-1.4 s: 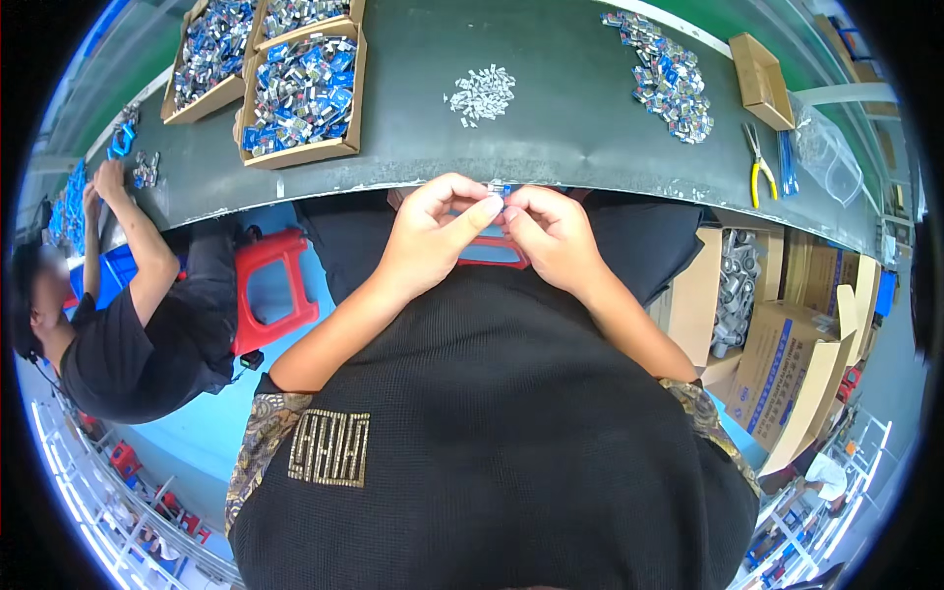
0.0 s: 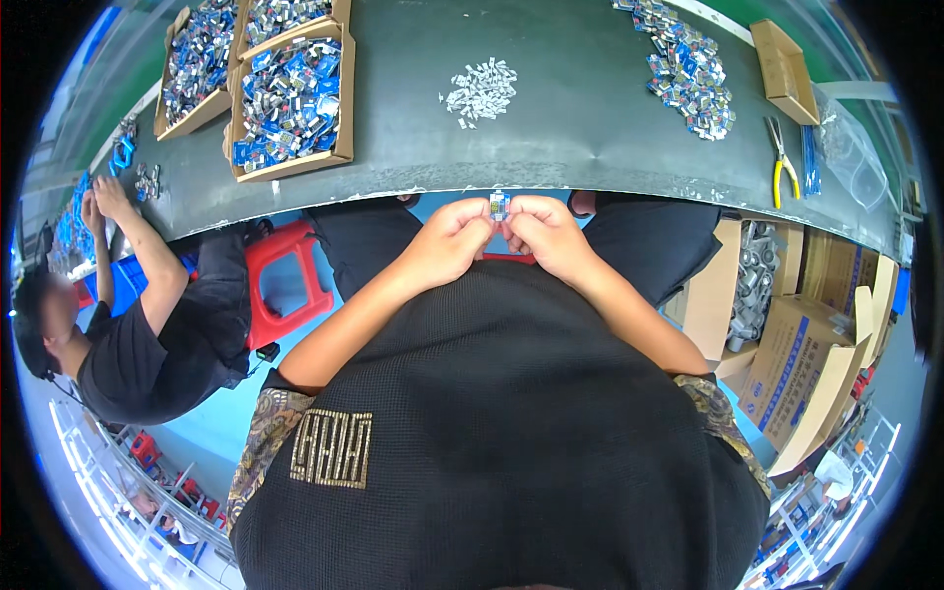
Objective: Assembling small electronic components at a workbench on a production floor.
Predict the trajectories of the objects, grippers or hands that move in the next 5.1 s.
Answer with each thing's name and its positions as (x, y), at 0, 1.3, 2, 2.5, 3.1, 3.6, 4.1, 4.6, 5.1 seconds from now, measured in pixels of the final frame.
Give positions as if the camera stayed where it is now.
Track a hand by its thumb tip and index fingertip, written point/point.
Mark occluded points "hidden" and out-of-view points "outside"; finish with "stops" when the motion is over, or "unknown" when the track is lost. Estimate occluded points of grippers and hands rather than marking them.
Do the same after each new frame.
small blue and silver electronic component: hidden hidden (628, 8) (521, 42) (440, 135) (423, 170) (414, 176) (409, 177) (417, 171)
left hand: (491, 221)/(498, 235) (479, 218)/(475, 212) (401, 90)/(384, 52) (463, 139)/(463, 114) (432, 149)/(442, 135) (407, 175)/(422, 161) (410, 186)/(419, 168) (414, 190)/(418, 168) (407, 184)/(418, 164)
right hand: (511, 219)/(510, 236) (492, 229)/(502, 236) (626, 19)/(629, 1) (536, 61)/(537, 29) (509, 115)/(516, 94) (449, 108)/(455, 94) (456, 109)/(450, 101) (458, 112)/(449, 103) (443, 125)/(437, 120)

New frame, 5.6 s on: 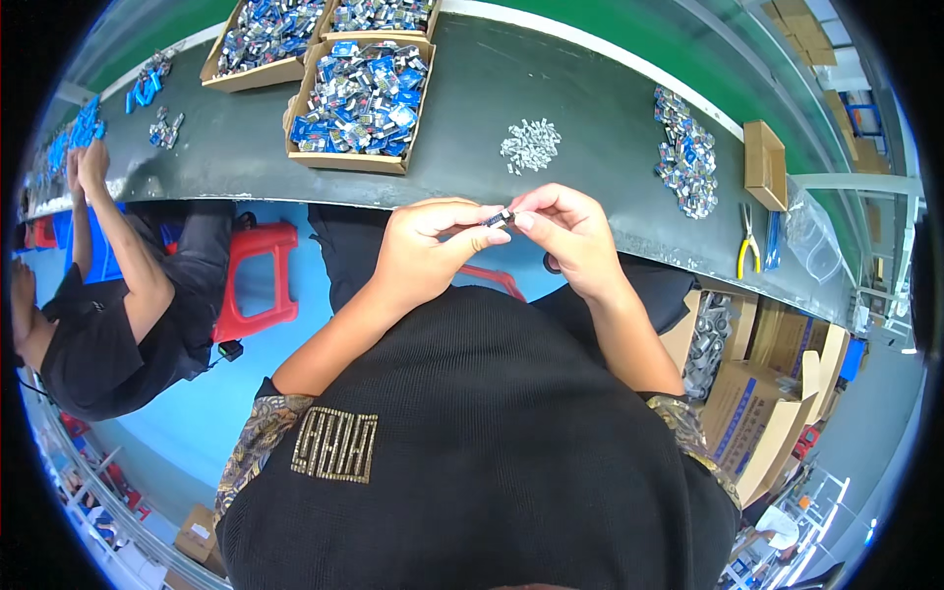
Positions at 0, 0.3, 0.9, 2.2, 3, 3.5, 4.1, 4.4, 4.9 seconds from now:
small blue and silver electronic component: (499, 220) (514, 229) (526, 226) (512, 251) (512, 249) (513, 245) (558, 241) (588, 251) (586, 251)
left hand: (494, 237)/(499, 217) (510, 246)/(515, 227) (517, 237)/(518, 223) (500, 265)/(492, 281) (509, 261)/(514, 274) (501, 257)/(503, 271) (554, 265)/(558, 230) (571, 264)/(582, 237) (568, 265)/(584, 242)
right hand: (522, 218)/(520, 213) (537, 229)/(533, 222) (550, 233)/(543, 231) (518, 264)/(517, 282) (518, 264)/(517, 278) (519, 263)/(519, 277) (589, 292)/(617, 271) (597, 267)/(618, 254) (596, 266)/(612, 258)

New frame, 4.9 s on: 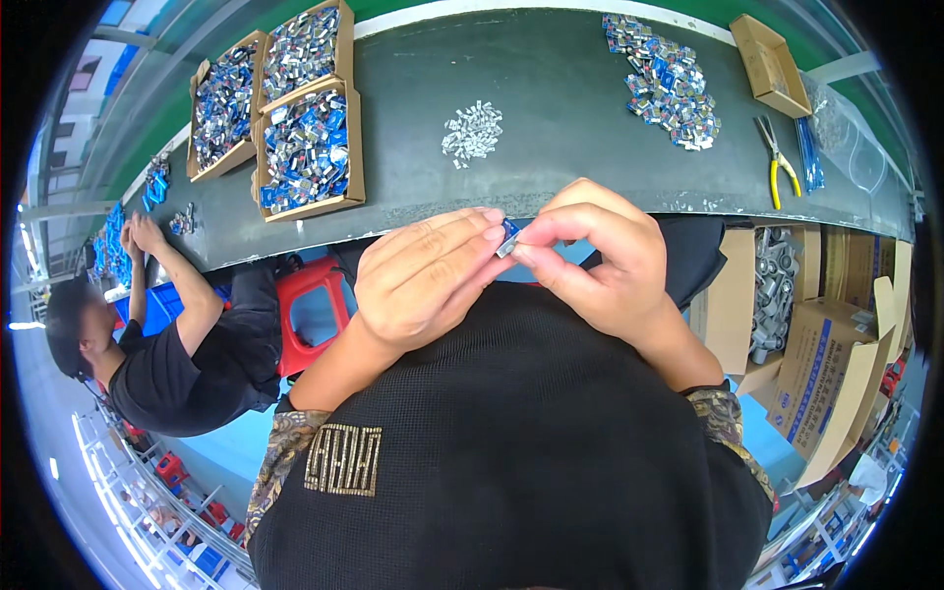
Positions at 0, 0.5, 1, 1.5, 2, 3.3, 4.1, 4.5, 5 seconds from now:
small blue and silver electronic component: (507, 237) (517, 242) (294, 161) hidden hidden hidden hidden hidden hidden
small blue and silver electronic component: hidden hidden hidden hidden hidden (686, 143) (450, 183) (430, 180) (433, 183)
left hand: (502, 255)/(495, 230) (506, 260)/(502, 238) (301, 174)/(299, 161) (302, 117)/(302, 102) (396, 219)/(389, 237) (632, 336)/(658, 282) (437, 185)/(447, 179) (415, 187)/(421, 174) (418, 191)/(422, 176)
right hand: (526, 251)/(535, 238) (531, 251)/(545, 242) (573, 315)/(567, 304) (510, 490)/(502, 481) (662, 143)/(669, 132) (680, 148)/(689, 140) (511, 183)/(505, 161) (485, 182)/(482, 168) (490, 183)/(485, 173)

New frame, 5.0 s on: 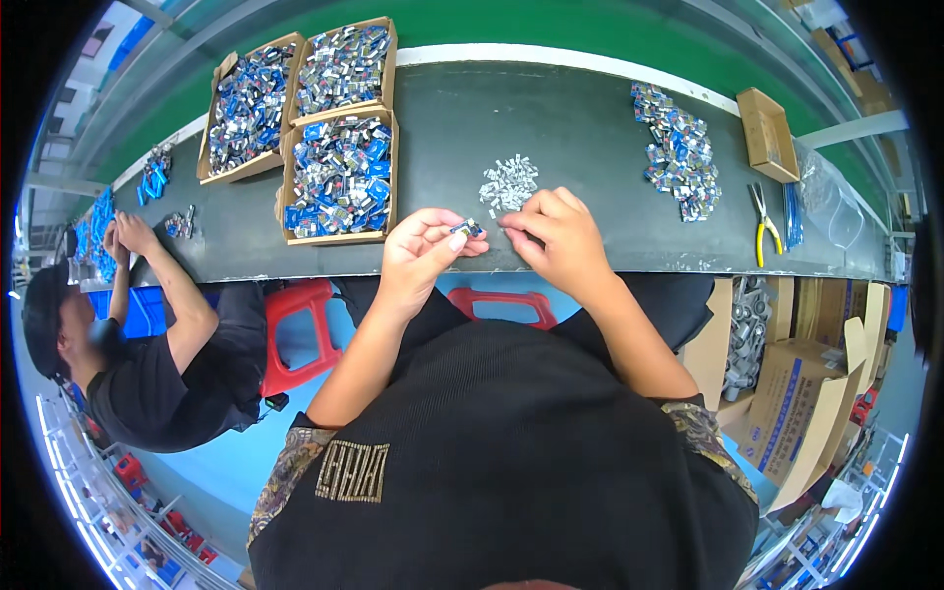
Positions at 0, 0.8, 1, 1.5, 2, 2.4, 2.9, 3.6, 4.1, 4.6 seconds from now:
small blue and silver electronic component: (470, 229) (522, 254) (526, 255) (532, 257) (526, 254) (523, 263) (522, 286) stops
left hand: (455, 235)/(460, 220) (509, 269)/(510, 251) (516, 269)/(517, 250) (522, 272)/(523, 253) (521, 269)/(524, 250) (511, 279)/(515, 261) (517, 302)/(521, 288) (510, 301)/(507, 314) (509, 297)/(506, 313) (509, 294)/(513, 307)
right hand: (520, 233)/(517, 224) (548, 247)/(536, 245) (552, 248)/(540, 248) (556, 251)/(548, 251) (546, 252)/(538, 253) (536, 289)/(529, 294) (527, 304)/(525, 318) (531, 295)/(528, 310) stops

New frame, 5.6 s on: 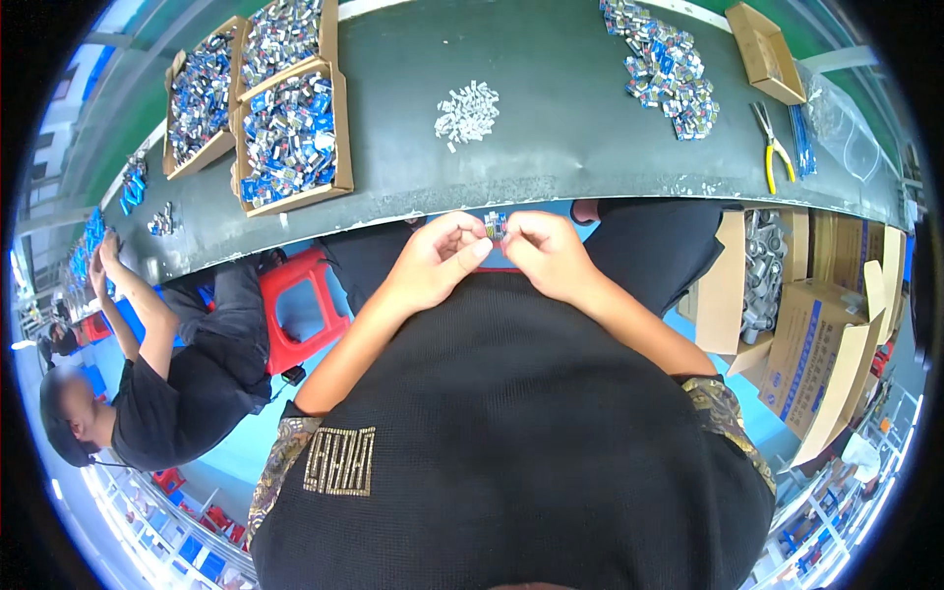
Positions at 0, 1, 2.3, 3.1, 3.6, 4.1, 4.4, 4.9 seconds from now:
small blue and silver electronic component: hidden hidden (550, 153) (430, 167) (430, 162) (443, 166) (461, 180) (477, 190)
left hand: (484, 244)/(484, 242) (310, 119)/(301, 98) (548, 165)/(544, 140) (422, 163)/(427, 149) (426, 166)/(432, 154) (429, 169)/(437, 161) (454, 193)/(453, 176) (471, 207)/(469, 188)
right hand: (507, 241)/(510, 251) (679, 138)/(676, 132) (577, 177)/(574, 142) (502, 161)/(493, 143) (500, 168)/(498, 151) (492, 160)/(489, 153) (486, 160)/(474, 162) (505, 170)/(489, 175)

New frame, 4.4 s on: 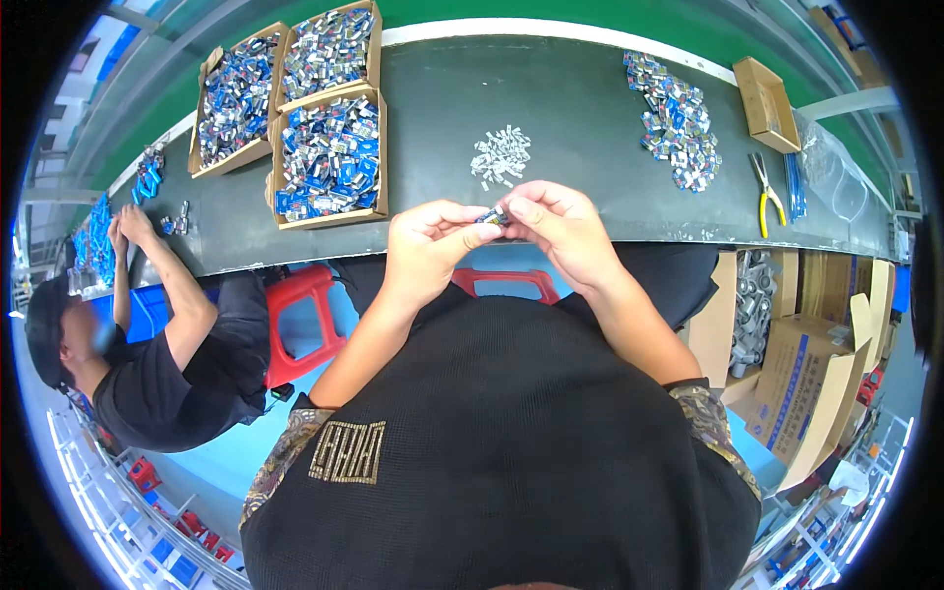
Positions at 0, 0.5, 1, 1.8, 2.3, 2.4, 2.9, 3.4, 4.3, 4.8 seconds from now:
small blue and silver electronic component: (494, 217) (508, 228) (509, 229) (511, 228) (507, 251) (508, 254) (508, 266) (513, 260) (492, 261) (491, 257)
left hand: (486, 228)/(486, 212) (501, 242)/(500, 225) (502, 243)/(501, 226) (507, 241)/(508, 224) (502, 264)/(500, 256) (505, 270)/(502, 262) (505, 283)/(501, 297) (502, 272)/(499, 292) (488, 276)/(501, 287) (487, 274)/(495, 288)
right hand: (519, 201)/(507, 202) (535, 212)/(520, 215) (532, 218)/(521, 218) (533, 219)/(519, 223) (518, 269)/(510, 279) (517, 273)/(512, 285) (520, 275)/(517, 291) (523, 274)/(521, 289) (502, 273)/(501, 287) (503, 270)/(502, 284)

